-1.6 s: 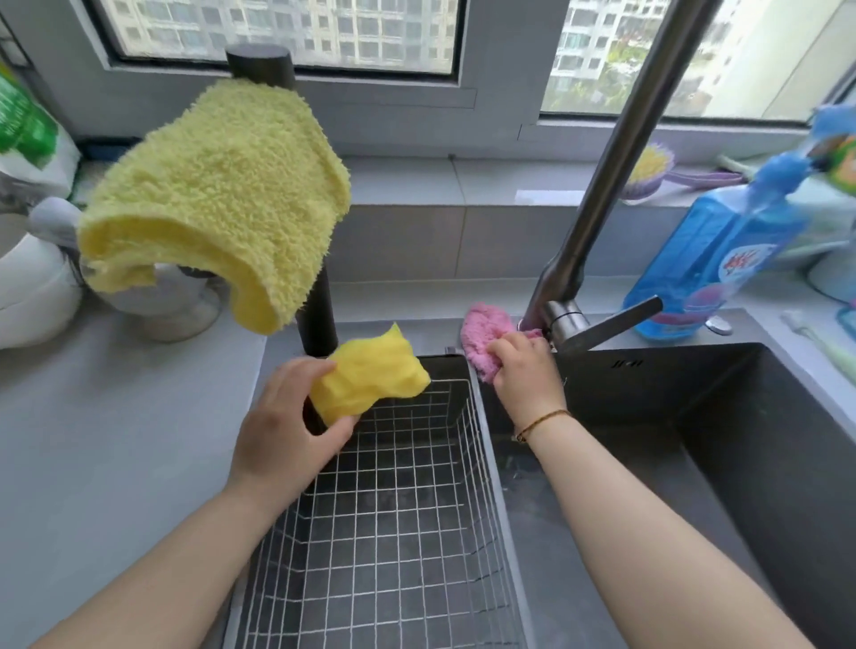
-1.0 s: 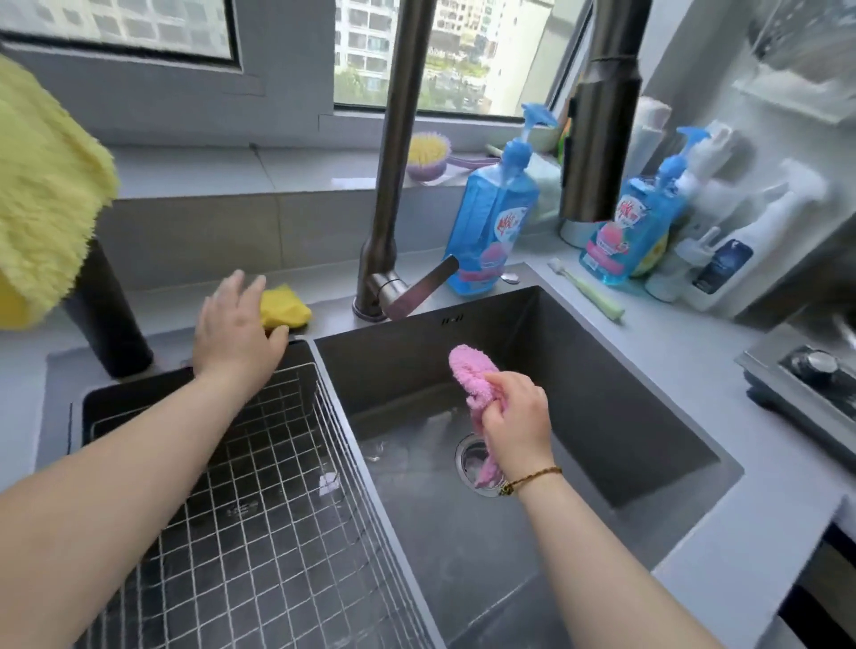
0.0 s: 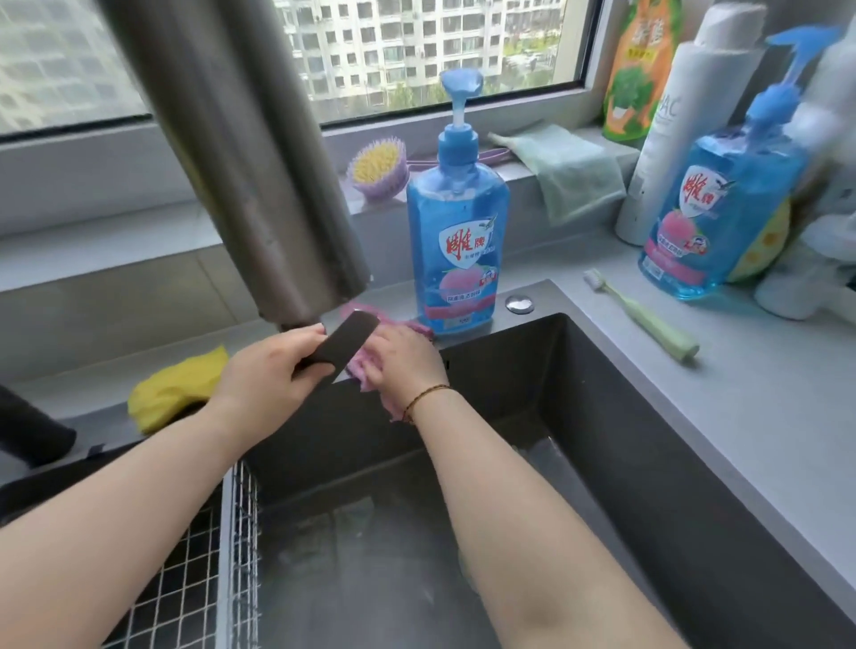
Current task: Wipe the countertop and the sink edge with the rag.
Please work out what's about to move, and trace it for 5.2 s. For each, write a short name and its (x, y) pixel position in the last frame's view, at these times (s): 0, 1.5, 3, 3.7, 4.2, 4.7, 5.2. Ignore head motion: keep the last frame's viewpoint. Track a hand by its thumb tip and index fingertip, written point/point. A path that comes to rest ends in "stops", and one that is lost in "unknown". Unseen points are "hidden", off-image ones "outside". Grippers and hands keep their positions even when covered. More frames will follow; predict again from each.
pink rag: (377, 341) (404, 320) (842, 510) outside outside (436, 612) (432, 500)
blue dish soap pump bottle: (457, 238) (403, 188) (404, 272) stops
left hand: (335, 357)/(331, 330) (425, 167)/(376, 141) (561, 536)/(567, 478) outside outside (395, 526)/(387, 471) (324, 344)/(288, 282)
right hand: (364, 355)/(364, 340) (397, 360)/(391, 332) outside/(810, 472) outside outside (412, 577)/(412, 552) (446, 455)/(432, 451)

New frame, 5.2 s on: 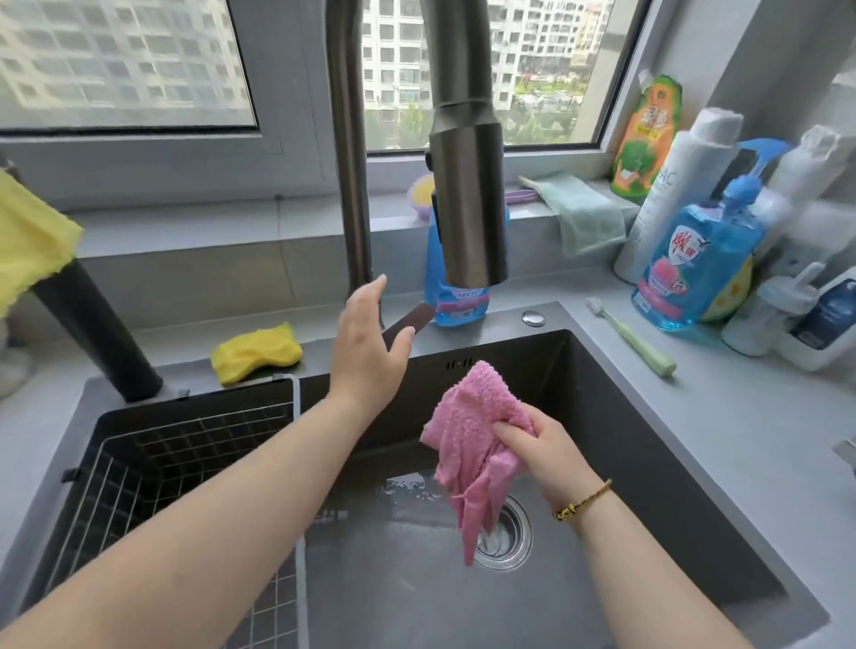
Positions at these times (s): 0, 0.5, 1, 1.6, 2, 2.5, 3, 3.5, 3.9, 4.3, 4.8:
pink rag: (473, 448) (476, 449) (476, 450) (469, 455) (442, 494) (448, 489) (447, 537) (451, 528) (456, 489) (443, 497) (428, 496)
left hand: (403, 324)/(380, 275) (418, 319)/(427, 308) (416, 321)/(428, 312) (420, 321)/(428, 310) (446, 424)/(446, 409) (426, 459)/(433, 447) (423, 428)/(449, 461) (426, 442)/(455, 468) (433, 453)/(442, 458) (421, 454)/(445, 456) (399, 438)/(422, 458)
right hand: (485, 418)/(478, 412) (487, 423)/(481, 414) (484, 422)/(481, 416) (476, 427)/(472, 421) (437, 452)/(438, 446) (475, 464)/(464, 461) (458, 443)/(452, 471) (463, 447)/(451, 470) (450, 450)/(438, 451) (480, 451)/(476, 438) (435, 448)/(447, 474)

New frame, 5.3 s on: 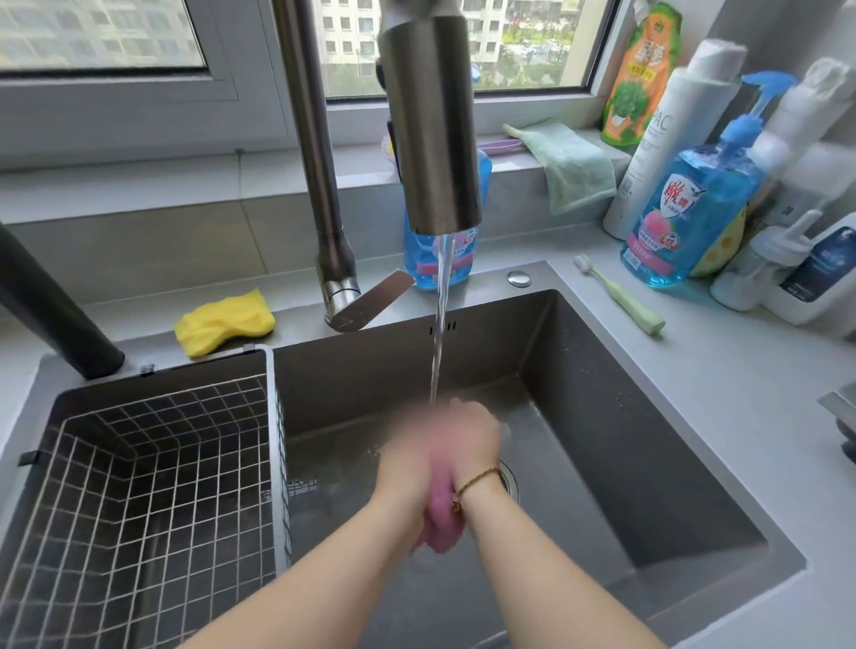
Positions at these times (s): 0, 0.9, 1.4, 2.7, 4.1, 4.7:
pink rag: (440, 488) (429, 472) (428, 454) (411, 428) (447, 494) (393, 469)
left hand: (412, 407)/(438, 435) (425, 437)/(441, 428) (393, 372)/(400, 351) (399, 356)/(418, 384) (412, 485)/(411, 470) (394, 414)/(405, 424)
right hand: (450, 395)/(453, 422) (441, 446)/(413, 437) (436, 407)/(426, 421) (375, 461)/(383, 405) (412, 507)/(431, 512) (411, 471)/(410, 477)

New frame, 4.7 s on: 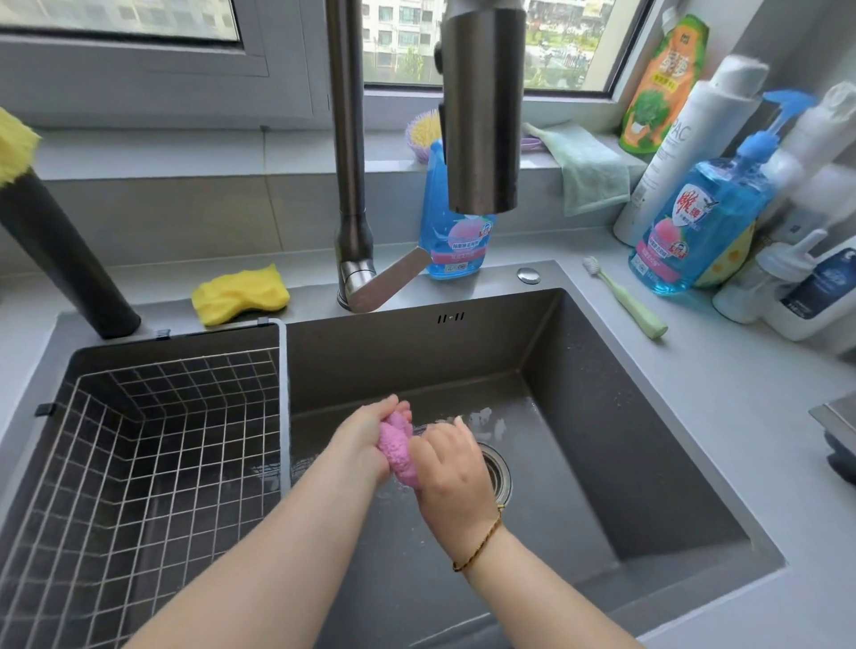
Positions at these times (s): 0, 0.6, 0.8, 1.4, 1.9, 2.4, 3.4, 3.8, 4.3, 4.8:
pink rag: (399, 447) (397, 461) (386, 480) (408, 461) (414, 469) (431, 426) (436, 562) outside outside outside
left hand: (401, 396)/(412, 405) (446, 388)/(417, 420) (455, 424)/(412, 439) (429, 444)/(421, 412) (412, 448)/(408, 442) (424, 402)/(436, 368) (436, 468)/(425, 492) (530, 637)/(537, 625) outside/(467, 601) outside
right hand: (416, 449)/(415, 454) (369, 501)/(393, 492) (369, 528)/(391, 515) (435, 433)/(432, 429) (417, 457)/(414, 459) (431, 419)/(436, 435) (460, 478)/(463, 504) (530, 636)/outside (715, 615)/(684, 594) outside

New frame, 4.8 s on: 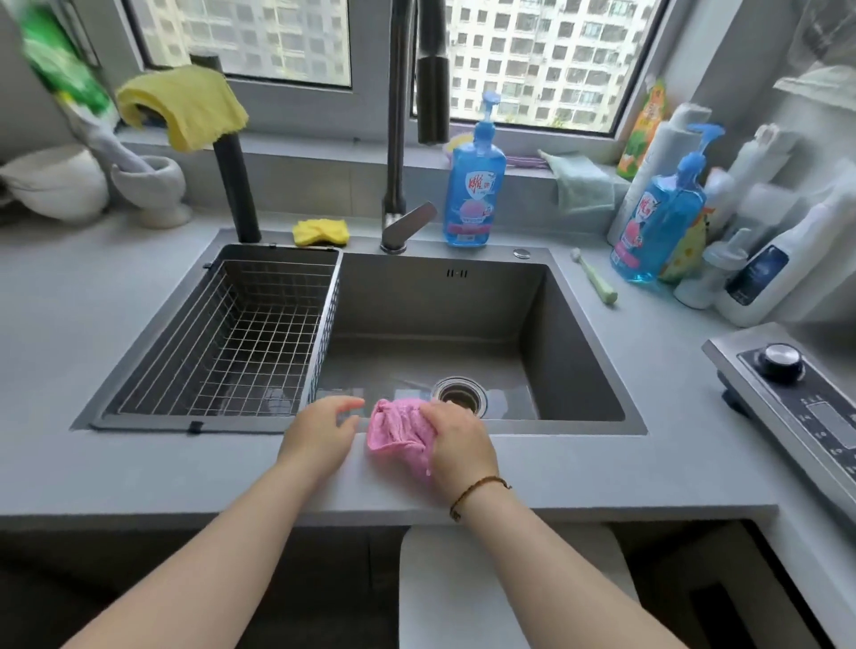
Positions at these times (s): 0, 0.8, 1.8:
pink rag: (401, 431) (550, 436) (621, 356)
left hand: (351, 408)/(360, 390) (408, 400)/(415, 391) (610, 332)/(603, 296)
right hand: (421, 425)/(421, 410) (565, 439)/(558, 429) (670, 331)/(668, 291)

